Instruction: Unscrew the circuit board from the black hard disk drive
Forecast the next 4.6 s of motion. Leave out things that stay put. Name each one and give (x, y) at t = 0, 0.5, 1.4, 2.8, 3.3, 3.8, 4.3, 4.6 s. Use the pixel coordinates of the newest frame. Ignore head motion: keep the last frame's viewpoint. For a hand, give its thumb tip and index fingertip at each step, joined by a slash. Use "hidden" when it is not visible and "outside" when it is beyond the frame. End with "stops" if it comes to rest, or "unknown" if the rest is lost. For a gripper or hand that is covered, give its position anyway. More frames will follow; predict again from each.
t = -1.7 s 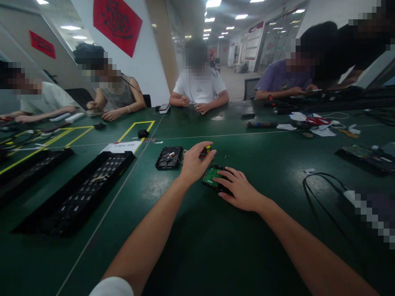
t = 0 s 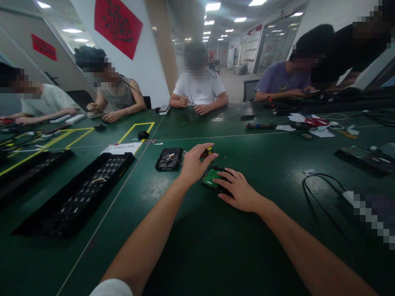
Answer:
left hand: (215, 155)/(215, 145) (215, 155)/(218, 144) (215, 154)/(218, 145) (216, 151)/(218, 148) (210, 148)/(216, 144) (210, 149)/(216, 145) (213, 150)/(218, 146) (214, 151)/(220, 146)
right hand: (220, 195)/(214, 181) (221, 195)/(214, 181) (221, 194)/(214, 181) (223, 187)/(219, 182) stops

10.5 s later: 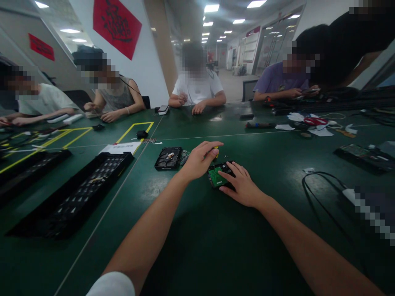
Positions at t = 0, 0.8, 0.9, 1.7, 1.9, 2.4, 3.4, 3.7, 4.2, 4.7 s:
right hand: (222, 188)/(219, 172) (222, 187)/(220, 171) (222, 187)/(220, 170) (222, 188)/(219, 171) (222, 187)/(219, 171) (230, 172)/(231, 161) (230, 173)/(225, 167) (226, 179)/(221, 173) stops

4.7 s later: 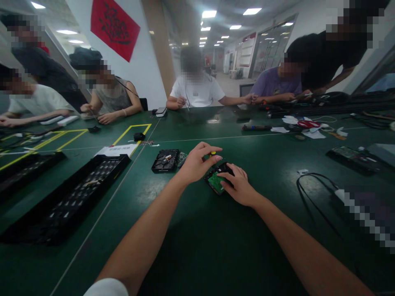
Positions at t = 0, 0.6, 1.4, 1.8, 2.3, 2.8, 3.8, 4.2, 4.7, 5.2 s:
left hand: (220, 157)/(223, 149) (224, 156)/(221, 155) (219, 152)/(226, 151) (217, 149)/(219, 148) (226, 153)/(218, 153) (217, 148)/(223, 152) (217, 149)/(216, 152) (218, 148)/(221, 154) (222, 150)/(222, 152) (222, 152)/(215, 155)

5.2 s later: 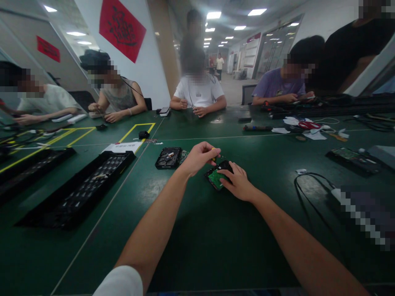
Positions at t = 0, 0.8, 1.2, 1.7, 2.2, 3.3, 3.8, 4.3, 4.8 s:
yellow and black screwdriver: (215, 159) (215, 160) (214, 157) (214, 156) (214, 155) (213, 157) (213, 153) (211, 152) (214, 156)
left hand: (222, 150)/(216, 152) (223, 150)/(218, 152) (218, 146)/(218, 151) (220, 149)/(219, 151) (217, 147)/(218, 150) (219, 148)/(218, 150) (221, 149)/(220, 152) (222, 152)/(214, 153) (215, 144)/(221, 151)

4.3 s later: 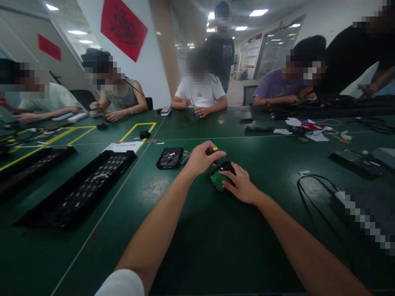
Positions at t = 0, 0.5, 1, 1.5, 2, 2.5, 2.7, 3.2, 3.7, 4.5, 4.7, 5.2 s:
left hand: (225, 152)/(217, 153) (218, 145)/(225, 151) (226, 147)/(225, 150) (223, 148)/(220, 150) (224, 148)/(220, 150) (222, 145)/(221, 150) (227, 146)/(221, 150) (224, 145)/(226, 153) (225, 146)/(221, 146) (227, 153)/(225, 153) (225, 151)/(225, 149) (224, 147)/(224, 152)

